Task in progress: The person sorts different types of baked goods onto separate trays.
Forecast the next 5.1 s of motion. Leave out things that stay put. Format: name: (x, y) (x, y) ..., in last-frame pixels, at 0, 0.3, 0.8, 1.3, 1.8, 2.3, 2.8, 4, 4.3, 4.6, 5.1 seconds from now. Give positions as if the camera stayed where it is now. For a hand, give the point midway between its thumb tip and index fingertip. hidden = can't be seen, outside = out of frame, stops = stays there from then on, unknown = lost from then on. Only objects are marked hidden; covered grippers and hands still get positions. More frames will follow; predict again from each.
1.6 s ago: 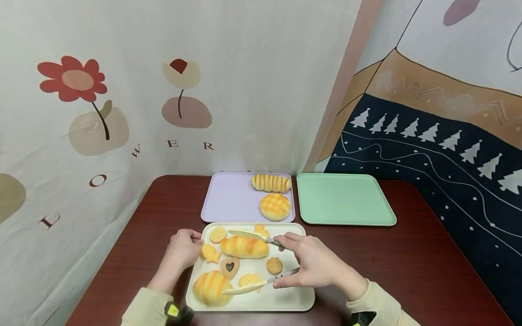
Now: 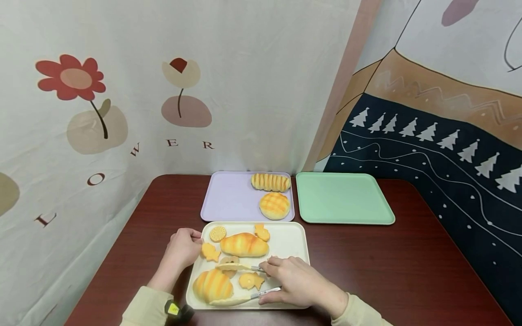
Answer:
metal tongs with cream tips: (250, 283) (250, 283) (252, 285) (256, 279) (262, 262) (265, 248) (265, 233) (266, 198) (266, 194) (264, 188) (262, 183)
short plump striped bread roll: (213, 285) (214, 285) (215, 287) (216, 281) (220, 261) (221, 248) (223, 236) (232, 196) (230, 191) (230, 186) (230, 180)
right hand: (252, 288) (253, 290) (257, 292) (260, 287) (266, 270) (268, 255) (268, 239) (269, 201) (265, 195) (263, 190) (258, 184)

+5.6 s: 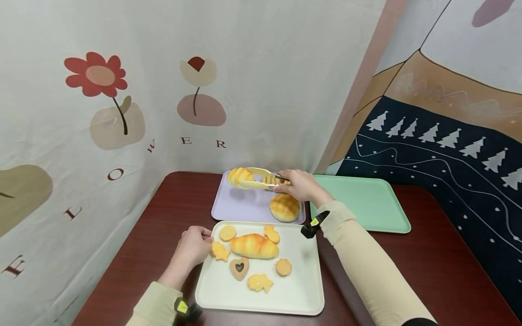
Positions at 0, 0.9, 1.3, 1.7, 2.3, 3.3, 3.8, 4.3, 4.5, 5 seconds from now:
metal tongs with cream tips: (270, 180) (266, 181) (267, 181) (265, 179) (267, 178) (274, 179) (282, 188) (283, 208) (283, 219) (283, 239)
right hand: (268, 181) (264, 181) (264, 182) (264, 184) (265, 179) (273, 179) (280, 189) (285, 209) (286, 219) (284, 240)

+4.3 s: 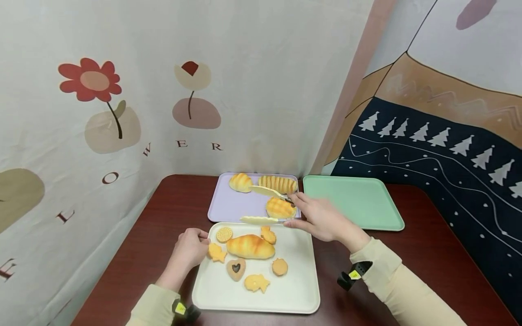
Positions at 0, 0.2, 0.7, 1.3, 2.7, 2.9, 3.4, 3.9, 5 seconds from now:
metal tongs with cream tips: (278, 208) (278, 219) (279, 239) (277, 244) (278, 233) (278, 230) (275, 219) (272, 212) (269, 200)
long tapered golden bread roll: (251, 247) (251, 247) (251, 247) (251, 246) (249, 233) (248, 230) (245, 218) (243, 211) (242, 201)
right hand: (280, 209) (280, 219) (279, 240) (279, 248) (280, 237) (279, 234) (277, 224) (274, 215) (267, 202)

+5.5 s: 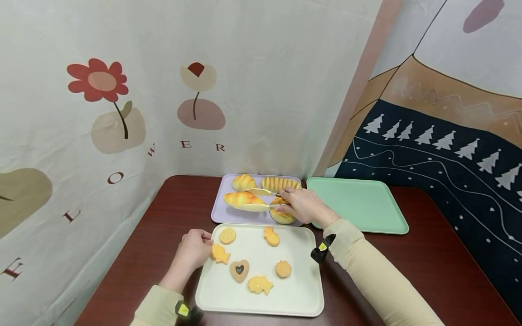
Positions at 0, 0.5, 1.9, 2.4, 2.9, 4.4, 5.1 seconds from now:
metal tongs with cream tips: (272, 200) (270, 200) (267, 205) (267, 204) (272, 204) (295, 231) (298, 240)
right hand: (269, 201) (267, 203) (264, 207) (264, 204) (270, 205) (296, 234) (299, 243)

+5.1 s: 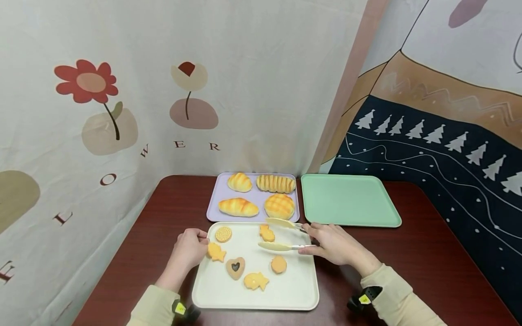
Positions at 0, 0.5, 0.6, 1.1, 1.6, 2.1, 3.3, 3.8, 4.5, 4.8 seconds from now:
metal tongs with cream tips: (292, 236) (294, 239) (294, 239) (295, 239) (295, 240) (296, 239) (319, 221) (329, 216) (343, 214) (346, 215)
small oblong orange cookie: (267, 233) (267, 233) (267, 233) (267, 234) (266, 234) (266, 233) (287, 213) (298, 207) (314, 203) (319, 205)
right hand: (294, 240) (294, 242) (294, 242) (295, 245) (295, 245) (297, 243) (318, 226) (329, 219) (343, 216) (347, 218)

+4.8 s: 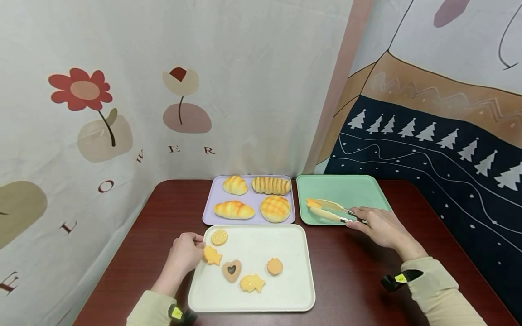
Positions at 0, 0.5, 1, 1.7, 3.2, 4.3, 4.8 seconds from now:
metal tongs with cream tips: (341, 215) (342, 215) (344, 215) (337, 225) (307, 270) (306, 270) (316, 255)
round scalloped orange-brown cookie: (275, 266) (275, 266) (275, 266) (275, 266) (275, 266) (277, 264) (285, 247)
right hand: (342, 217) (343, 218) (344, 218) (337, 230) (309, 274) (307, 274) (316, 260)

